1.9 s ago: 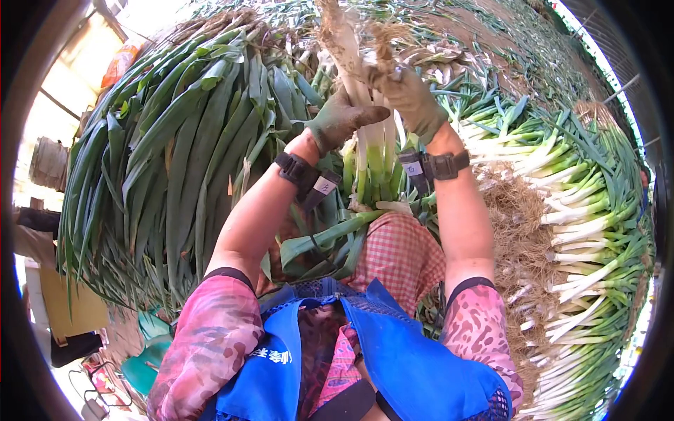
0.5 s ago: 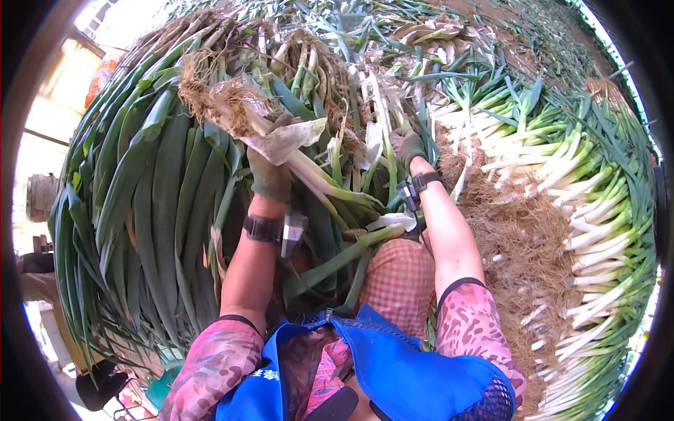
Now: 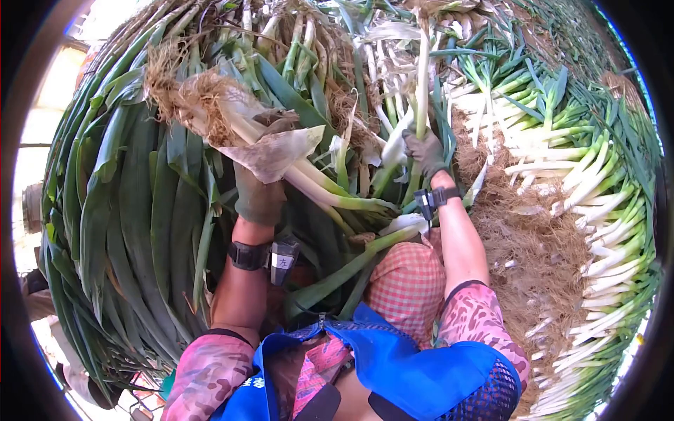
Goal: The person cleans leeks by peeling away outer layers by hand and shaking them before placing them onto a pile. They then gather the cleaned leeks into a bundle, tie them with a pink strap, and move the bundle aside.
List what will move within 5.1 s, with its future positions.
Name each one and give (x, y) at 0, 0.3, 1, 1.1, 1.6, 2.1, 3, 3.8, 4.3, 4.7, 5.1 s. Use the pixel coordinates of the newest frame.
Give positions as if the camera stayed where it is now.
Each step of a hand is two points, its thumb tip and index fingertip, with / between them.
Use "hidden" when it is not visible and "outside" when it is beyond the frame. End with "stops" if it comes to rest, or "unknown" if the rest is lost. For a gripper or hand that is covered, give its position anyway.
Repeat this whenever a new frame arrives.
bunch of leeks: (290, 166) (304, 156) (307, 160) (310, 166) (298, 174) (335, 186) outside (513, 348) (487, 407) (504, 341) (500, 383)
left hand: (283, 145)/(288, 119) (302, 148)/(307, 134) (296, 140)/(301, 123) (295, 145)/(298, 128) (296, 143)/(279, 125) (323, 170)/(328, 144) unknown
right hand: (400, 134)/(406, 130) (360, 174)/(356, 165) (386, 128)/(390, 127) (375, 133)/(376, 129) (410, 143)/(427, 132) (348, 199)/(347, 158) outside/(313, 408) (508, 376)/(498, 344) (492, 407)/(476, 377) (501, 361)/(496, 313) (465, 399)/(465, 364)

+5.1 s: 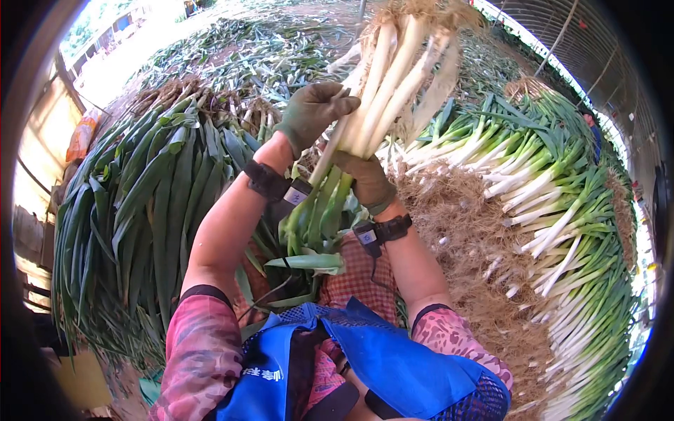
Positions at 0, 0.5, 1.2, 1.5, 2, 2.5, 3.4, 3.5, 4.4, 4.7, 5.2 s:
bunch of leeks: (350, 147) (371, 151) (356, 125) (351, 130) (330, 145) (325, 151) (320, 159) (332, 160) (304, 158) (305, 159) (314, 163)
left hand: (352, 103)/(351, 97) (269, 57)/(238, 46) (374, 144)/(362, 111) (368, 150)/(363, 122) (348, 169)/(347, 142) (344, 170)/(338, 151) (337, 174)/(329, 162) (345, 177)/(339, 161) (326, 171)/(322, 161) (325, 173)/(320, 165) (331, 178)/(324, 168)
right hand: (338, 156)/(330, 146) (355, 163)/(349, 159) (331, 164)/(331, 150) (395, 114)/(413, 80) (378, 104)/(371, 92) (439, 45)/(420, 11) outside (377, 66)/(369, 65) (384, 68)/(375, 47) (363, 92)/(361, 84) (366, 74)/(367, 66)

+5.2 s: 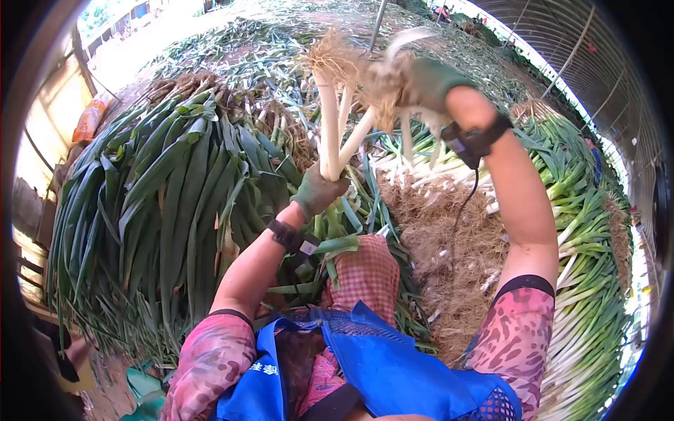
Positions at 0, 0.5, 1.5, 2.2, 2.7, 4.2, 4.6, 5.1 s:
bunch of leeks: (332, 166) (323, 167) (230, 81) (460, 103) (581, 270) hidden hidden hidden
bunch of leeks: hidden hidden hidden hidden hidden (342, 174) (329, 167) (344, 161)
left hand: (347, 182)/(341, 172) (344, 185)/(339, 172) outside (375, 114)/(381, 80) (327, 140)/(326, 130) (332, 185)/(326, 181) (314, 155)/(312, 153) (333, 153)/(335, 158)
right hand: (391, 87)/(392, 80) (416, 51)/(410, 40) (386, 1)/outside (526, 114)/(527, 112) (568, 275)/(570, 280) (350, 180)/(357, 174) (352, 182)/(357, 183) (354, 176)/(359, 171)

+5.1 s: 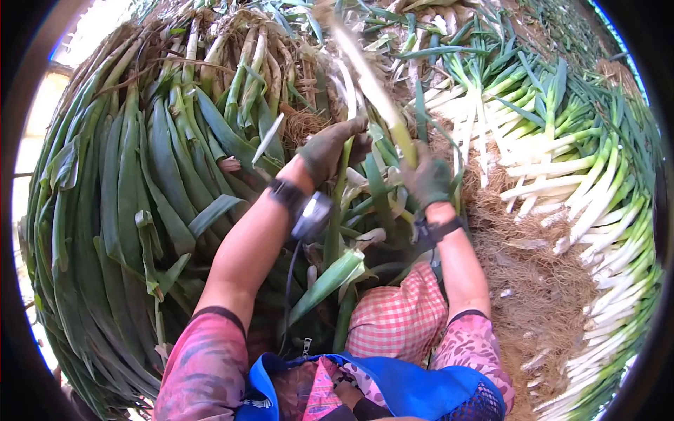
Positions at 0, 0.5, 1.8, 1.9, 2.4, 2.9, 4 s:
bunch of leeks: (384, 132) (506, 183) hidden hidden hidden hidden hidden
left hand: (359, 118)/(364, 127) (532, 110)/(526, 96) unknown
right hand: (403, 162)/(413, 147) (478, 214)/(498, 197) unknown

